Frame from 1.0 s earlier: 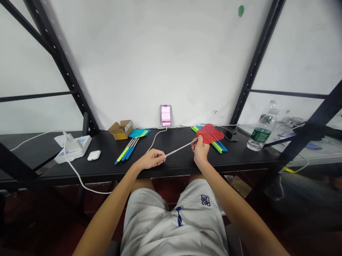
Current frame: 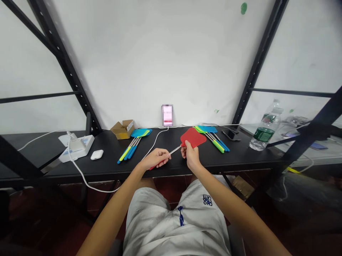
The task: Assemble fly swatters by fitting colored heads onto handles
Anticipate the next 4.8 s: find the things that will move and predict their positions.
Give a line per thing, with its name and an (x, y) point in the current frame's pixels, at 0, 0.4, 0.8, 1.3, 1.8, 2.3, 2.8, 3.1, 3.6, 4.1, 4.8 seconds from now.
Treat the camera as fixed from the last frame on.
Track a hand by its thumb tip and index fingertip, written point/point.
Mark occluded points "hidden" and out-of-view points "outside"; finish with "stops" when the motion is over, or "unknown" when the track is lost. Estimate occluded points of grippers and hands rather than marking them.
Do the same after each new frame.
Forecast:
red fly swatter head: (193, 137) (180, 140) (181, 139) (199, 135) (190, 139) stops
red swatter's telescopic metal rod: (174, 151) (164, 158) (166, 156) (164, 153) (161, 150) (158, 149) (152, 150) (154, 150) (157, 159) (156, 163) (169, 147)
red handle grip: (152, 168) (148, 176) (149, 174) (148, 176) (151, 175) (152, 174) (157, 168) (161, 167) (168, 178) (184, 138) (183, 148)
left hand: (171, 155)/(171, 159) (172, 153)/(169, 159) (173, 152)/(169, 157) (170, 150)/(167, 155) (167, 147)/(165, 152) (162, 146)/(161, 149) (153, 143)/(154, 147) (153, 141)/(154, 147) (151, 141)/(154, 146) (154, 141)/(156, 147) (172, 137)/(171, 139)
right hand: (186, 141)/(182, 146) (173, 147)/(172, 156) (174, 145)/(174, 154) (190, 137)/(189, 145) (188, 141)/(192, 145) (167, 158)/(170, 165) (155, 177)/(160, 181) (162, 177)/(169, 185) (175, 188)/(181, 191) (183, 147)/(186, 151) (185, 150)/(189, 149)

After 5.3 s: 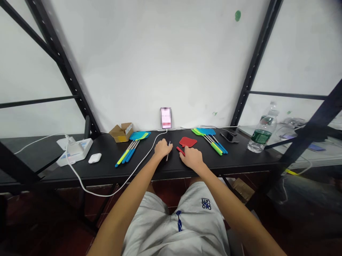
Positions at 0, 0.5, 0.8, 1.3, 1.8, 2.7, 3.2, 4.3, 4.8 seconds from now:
red swatter's telescopic metal rod: (168, 151) (165, 149) (165, 149) (163, 146) (153, 145) (153, 142) (160, 141) (173, 154) (174, 153)
red handle grip: (180, 150) (181, 150) (181, 151) (181, 151) (171, 153) (166, 153) (150, 167) (144, 171) (144, 171)
left hand: (172, 144)/(168, 144) (168, 155)/(162, 159) (167, 155)/(162, 159) (167, 154)/(164, 154) (161, 145)/(158, 150) (163, 146)/(161, 149) (162, 147)/(163, 152) (168, 160)/(166, 165) (168, 160)/(167, 165)
right hand: (181, 153)/(186, 151) (181, 153)/(185, 153) (181, 153)/(185, 153) (181, 153)/(185, 154) (174, 157)/(178, 159) (170, 156)/(172, 158) (182, 141)/(191, 138) (200, 137)/(198, 144) (200, 137)/(199, 145)

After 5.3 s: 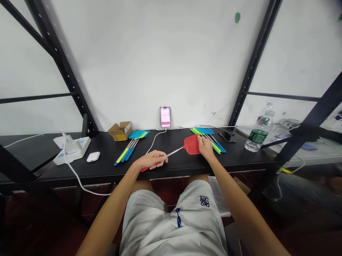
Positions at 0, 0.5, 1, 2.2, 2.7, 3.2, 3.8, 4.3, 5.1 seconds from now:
red fly swatter head: (192, 144) (189, 146) (185, 135) (199, 136) (204, 136) (202, 135) (187, 138) (163, 122) (137, 132)
red swatter's telescopic metal rod: (174, 152) (173, 155) (169, 148) (176, 150) (178, 149) (178, 149) (170, 151) (152, 139) (131, 141)
red handle grip: (145, 169) (143, 171) (147, 169) (144, 170) (143, 170) (144, 171) (144, 171) (136, 163) hidden
left hand: (168, 157)/(167, 164) (168, 160)/(166, 166) (166, 154)/(166, 159) (168, 157)/(164, 163) (167, 158)/(163, 164) (167, 159)/(165, 165) (166, 158)/(166, 162) (152, 144)/(150, 149) (132, 144)/(126, 145)
right hand: (198, 136)/(200, 144) (195, 137)/(195, 144) (193, 136)/(193, 144) (187, 140)/(192, 146) (194, 138)/(195, 144) (196, 138)/(199, 140) (183, 142)/(185, 145) unknown

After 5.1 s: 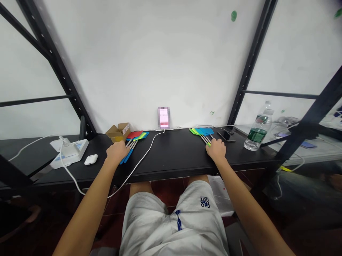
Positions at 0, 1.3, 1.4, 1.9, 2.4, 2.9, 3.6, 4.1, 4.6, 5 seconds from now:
blue fly swatter head: (203, 131) (170, 115) (168, 118) (205, 135) (202, 137) (207, 137) (194, 134) (187, 136) (176, 142) (177, 143)
blue swatter's telescopic metal rod: (209, 139) (178, 136) (174, 138) (185, 146) (179, 147) (179, 146) (171, 154) (173, 151) (158, 169) (158, 169)
blue handle grip: hidden (185, 155) (180, 158) (168, 154) (169, 151) (163, 152) (155, 151) (151, 151) stops
left hand: (130, 147)/(124, 147) (168, 156)/(167, 159) (170, 157)/(167, 158) (168, 157)/(168, 159) (166, 154)/(166, 156) (160, 154)/(160, 159) (163, 151)/(163, 151) (172, 155)/(170, 161) stops
right hand: (208, 145)/(212, 143) (181, 140)/(180, 146) (176, 143)/(176, 148) (173, 148)/(172, 151) (186, 138)/(183, 145) (193, 136)/(190, 142) (180, 141)/(179, 147) (184, 139)/(184, 144) (175, 145)/(177, 152) (178, 143)/(180, 148)

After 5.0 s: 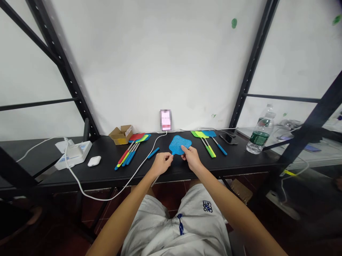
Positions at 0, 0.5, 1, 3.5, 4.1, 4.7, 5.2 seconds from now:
blue fly swatter head: (180, 145) (180, 143) (182, 142) (188, 142) (186, 140) (185, 137) (184, 138)
blue swatter's telescopic metal rod: (161, 171) (162, 171) (163, 170) (162, 167) (163, 164) stops
left hand: (174, 156)/(172, 163) (173, 156)/(172, 162) (175, 156)/(173, 162) (170, 151)/(170, 156) (170, 150)/(172, 153) (173, 154)/(176, 155) (173, 154)/(175, 156)
right hand: (181, 146)/(183, 150) (177, 147)/(177, 153) (179, 146)/(179, 152) (191, 147)/(192, 147) unknown

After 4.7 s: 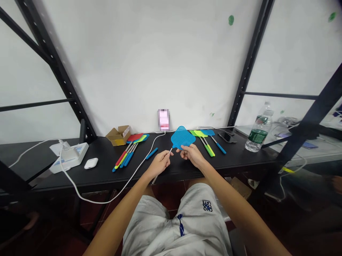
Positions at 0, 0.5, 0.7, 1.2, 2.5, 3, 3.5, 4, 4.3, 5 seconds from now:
blue fly swatter head: (183, 137) (182, 138) (181, 140) (180, 141) (206, 138) (207, 138) (205, 138) (197, 140) (192, 140) (201, 136)
blue swatter's telescopic metal rod: (163, 164) (163, 163) (163, 162) (161, 165) (177, 148) (178, 147) (178, 148) (176, 152) (176, 155) (180, 152)
blue handle grip: (152, 154) (152, 154) (152, 154) (152, 154) hidden (161, 153) (163, 155) (166, 159) (156, 177) hidden
left hand: (171, 154)/(174, 155) (171, 154)/(173, 156) (172, 156)/(173, 159) (172, 156)/(173, 159) (157, 156)/(158, 151) (156, 157)/(163, 151) (161, 156)/(166, 153) (170, 159)/(171, 159) (174, 162)/(172, 166) (172, 162)/(169, 168)
right hand: (182, 146)/(180, 149) (179, 147)/(179, 153) (180, 148)/(180, 155) (178, 151)/(178, 158) (191, 140)/(193, 145) (192, 140)/(194, 145) (190, 140)/(193, 145) (183, 143)/(185, 150) (182, 144)/(184, 151) (189, 141)/(193, 146)

